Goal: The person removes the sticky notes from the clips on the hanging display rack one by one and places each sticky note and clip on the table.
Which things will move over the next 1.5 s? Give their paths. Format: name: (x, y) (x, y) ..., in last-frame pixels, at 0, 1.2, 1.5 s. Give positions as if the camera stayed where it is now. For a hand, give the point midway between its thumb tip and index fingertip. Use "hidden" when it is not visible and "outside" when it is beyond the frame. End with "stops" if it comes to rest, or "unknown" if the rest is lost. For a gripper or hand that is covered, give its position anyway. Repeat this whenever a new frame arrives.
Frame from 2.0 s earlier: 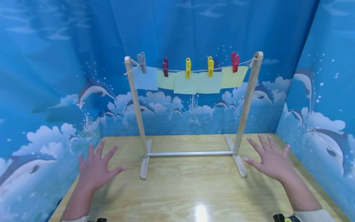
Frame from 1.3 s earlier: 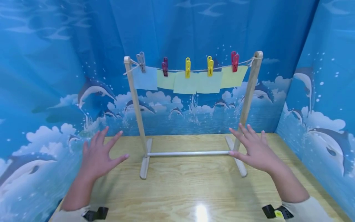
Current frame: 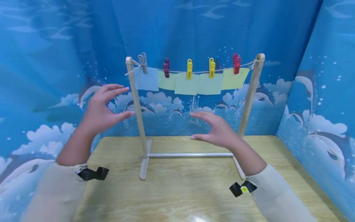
left hand: (129, 101) (128, 58) (133, 53)
right hand: (189, 127) (159, 98) (158, 93)

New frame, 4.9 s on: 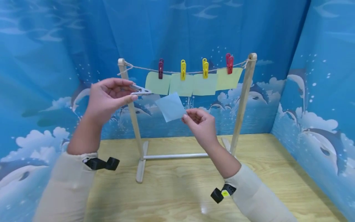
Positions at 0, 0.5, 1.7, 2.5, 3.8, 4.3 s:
grey clothespin: (141, 91) (146, 106) (143, 130) (137, 146) (124, 159) (115, 166)
blue sticky note: (171, 107) (179, 113) (200, 125) (217, 134) (246, 141) (254, 146)
left hand: (134, 89) (140, 104) (137, 129) (131, 145) (119, 158) (111, 165)
right hand: (183, 114) (191, 119) (212, 132) (230, 140) (257, 148) (265, 152)

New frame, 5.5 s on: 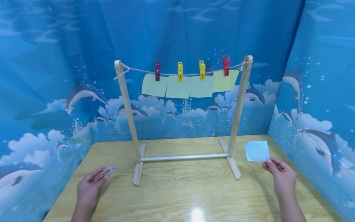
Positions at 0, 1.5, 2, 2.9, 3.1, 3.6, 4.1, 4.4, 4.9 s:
grey clothespin: (110, 171) (118, 166) stops
blue sticky note: (257, 151) (249, 156) (248, 156) stops
left hand: (106, 171) (115, 168) (116, 170) (112, 167) (113, 163) (117, 154) (122, 146) (128, 141) (135, 135)
right hand: (267, 158) (260, 161) (260, 163) (256, 156) (250, 153) (238, 148) (230, 143) (222, 140) (211, 134)

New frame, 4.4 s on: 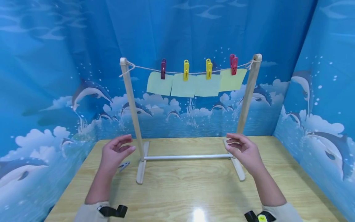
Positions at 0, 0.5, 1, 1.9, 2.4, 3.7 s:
left hand: (132, 140) (139, 133) (142, 125) (151, 105) (151, 83) (163, 63)
right hand: (227, 141) (216, 134) (205, 129) (190, 119) (181, 115) (165, 96)

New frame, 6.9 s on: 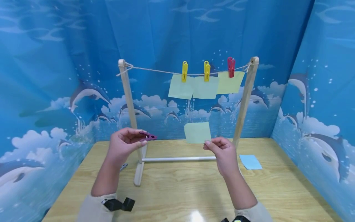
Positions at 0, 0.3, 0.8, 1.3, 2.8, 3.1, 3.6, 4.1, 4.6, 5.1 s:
purple clothespin: (147, 137) (144, 147) (137, 157) (125, 162) (102, 172) (99, 173) (103, 171) (105, 172) (107, 172) (108, 172)
green sticky note: (197, 133) (208, 139) (218, 144) (232, 147) (267, 147) (270, 150) (273, 155) (272, 157) (271, 161) (271, 164)
left hand: (144, 137) (141, 146) (133, 156) (121, 162) (97, 171) (96, 173) (100, 172) (100, 173) (102, 174) (103, 174)
right hand: (206, 142) (216, 147) (227, 152) (241, 156) (277, 157) (280, 158) (283, 164) (281, 165) (281, 168) (283, 169)

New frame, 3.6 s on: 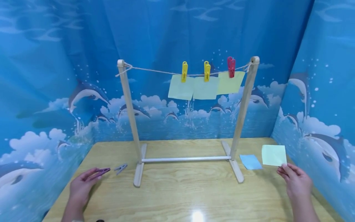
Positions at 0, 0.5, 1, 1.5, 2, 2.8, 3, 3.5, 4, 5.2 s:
green sticky note: (274, 155) (273, 158) (272, 161) (272, 165) (270, 166) stops
left hand: (100, 173) (100, 174) (102, 175) (103, 175) (103, 176) (107, 166) (108, 164) (112, 162) (118, 159) (139, 147)
right hand: (283, 164) (282, 165) (281, 168) (283, 169) (282, 171) (268, 157) (265, 155) (257, 153) (248, 151) (231, 148)

